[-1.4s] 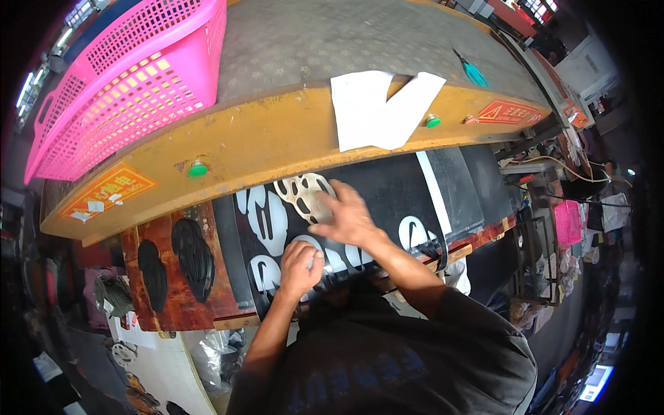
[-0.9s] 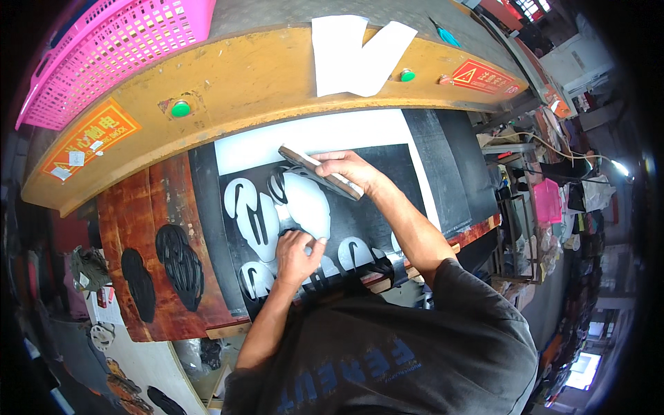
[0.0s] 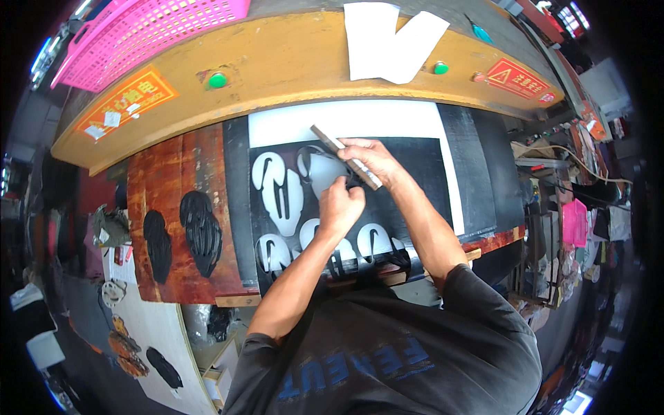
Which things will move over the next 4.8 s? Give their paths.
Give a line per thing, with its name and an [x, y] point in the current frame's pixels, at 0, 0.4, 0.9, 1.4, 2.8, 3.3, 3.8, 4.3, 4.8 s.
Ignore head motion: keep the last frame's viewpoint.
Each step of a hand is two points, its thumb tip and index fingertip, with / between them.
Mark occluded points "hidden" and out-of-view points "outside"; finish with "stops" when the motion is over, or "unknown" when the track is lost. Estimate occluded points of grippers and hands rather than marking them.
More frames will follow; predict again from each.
sole-shaped cutting die: [345, 157] [350, 150] [352, 148] [354, 146] stops
black slotted shoe upper piece: [325, 169] [247, 211] [279, 260] [192, 243] [183, 223] [167, 222] [180, 218] [186, 215] [195, 223]
left hand: [352, 187]/[347, 184] [225, 230]/[222, 243] [235, 283]/[239, 290] [176, 266]/[182, 269] [167, 236]/[171, 247] [156, 233]/[160, 243] [161, 231]/[165, 240] [175, 233]/[180, 241] [186, 242]/[195, 248]
right hand: [341, 153]/[337, 144] [349, 144]/[343, 136] [348, 144]/[343, 135] [350, 141]/[345, 134] [351, 142]/[346, 134] [355, 139]/[348, 132] stops

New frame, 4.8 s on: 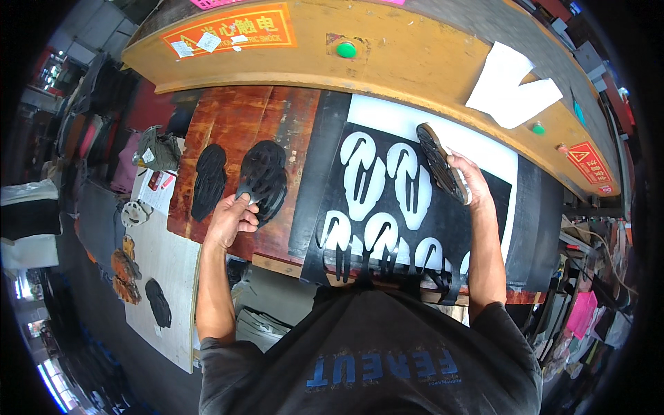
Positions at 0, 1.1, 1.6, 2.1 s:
sole-shaped cutting die: [443, 163] [448, 167] [449, 190] [462, 141]
left hand: [246, 192]/[252, 201] [268, 211]/[262, 226] [305, 202]/[297, 219] [383, 187]/[379, 184]
right hand: [450, 158]/[441, 150] [454, 167]/[449, 154] [438, 219]/[447, 199] [497, 183]/[499, 179]

